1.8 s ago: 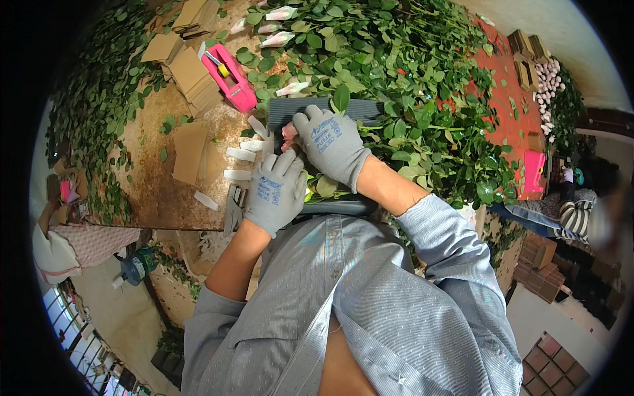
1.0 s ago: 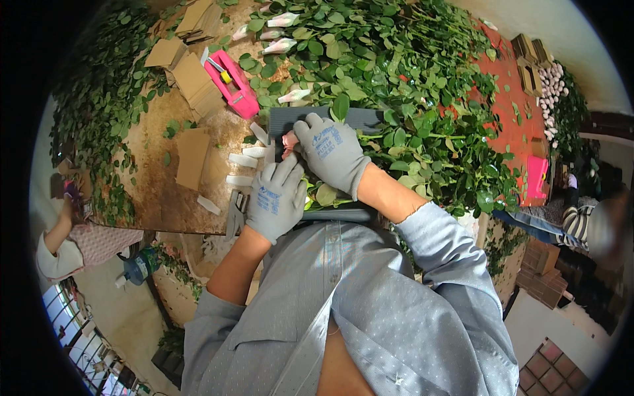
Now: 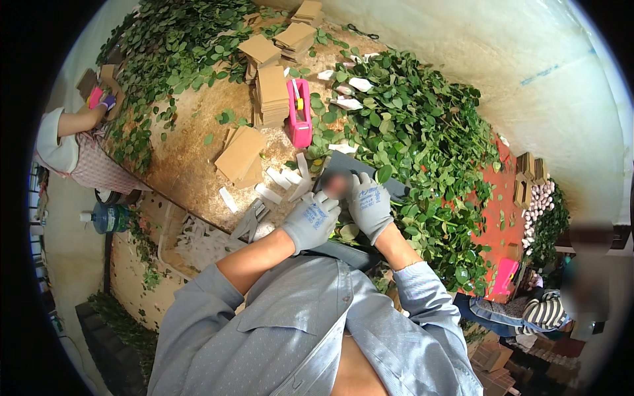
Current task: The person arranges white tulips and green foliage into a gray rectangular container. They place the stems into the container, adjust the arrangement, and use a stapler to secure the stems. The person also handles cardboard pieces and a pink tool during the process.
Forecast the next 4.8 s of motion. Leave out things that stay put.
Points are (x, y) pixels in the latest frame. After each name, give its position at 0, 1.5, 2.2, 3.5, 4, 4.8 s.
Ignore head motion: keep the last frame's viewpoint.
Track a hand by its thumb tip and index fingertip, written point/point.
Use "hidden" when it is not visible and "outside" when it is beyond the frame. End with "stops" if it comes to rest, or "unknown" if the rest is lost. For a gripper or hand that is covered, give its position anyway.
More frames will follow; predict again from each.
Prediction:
left hand: (334, 221)/(331, 217) (324, 200)/(323, 195) (328, 201)/(334, 184) (322, 197)/(333, 182) (331, 200)/(343, 185) (280, 201)/(284, 190)
right hand: (351, 192)/(352, 185) (342, 194)/(342, 188) (334, 201)/(343, 186) (344, 202)/(357, 192) (355, 206)/(362, 203) (364, 211)/(372, 204)

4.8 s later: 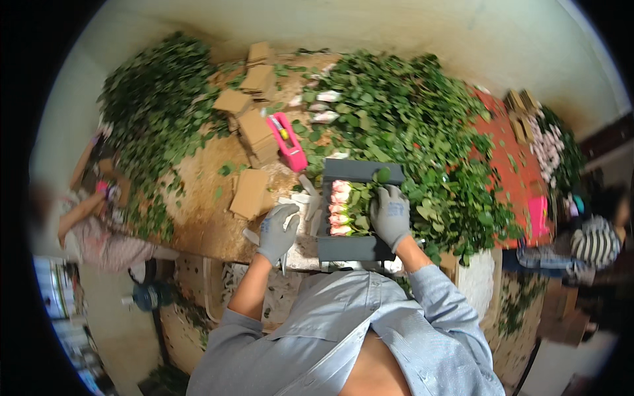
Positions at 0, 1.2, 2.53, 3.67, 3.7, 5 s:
brown cardboard rectangle: (249, 193) (256, 183) (374, 212) (353, 202) (352, 202) (349, 186)
left hand: (297, 219)/(297, 208) (263, 202)/(244, 184) (330, 257)/(315, 220) (346, 224)/(351, 200) (346, 224)/(351, 199) (349, 243)/(357, 226)
right hand: (375, 203)/(380, 193) (368, 208)/(368, 188) (372, 221)/(366, 217) (356, 255)/(347, 235) (358, 254)/(347, 237) (350, 167)/(352, 151)

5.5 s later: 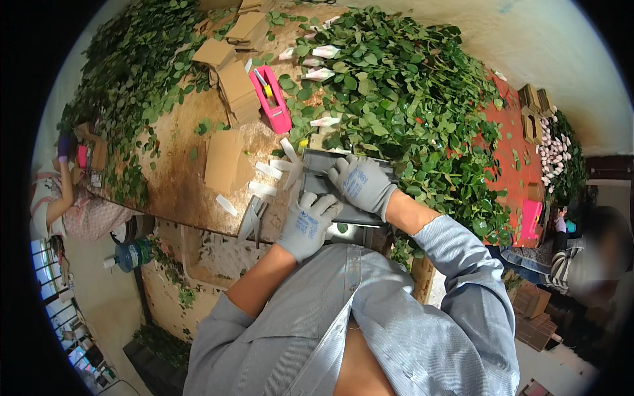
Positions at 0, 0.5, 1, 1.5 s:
gray metal stapler: (252, 218) (252, 218) (249, 210) (264, 205)
left hand: (328, 223)/(339, 207) (330, 220)/(333, 212) (254, 210)/(251, 203) (271, 222)/(253, 202)
right hand: (340, 181)/(340, 174) (344, 196)/(339, 182) (349, 194)/(329, 172) (350, 194)/(331, 171)

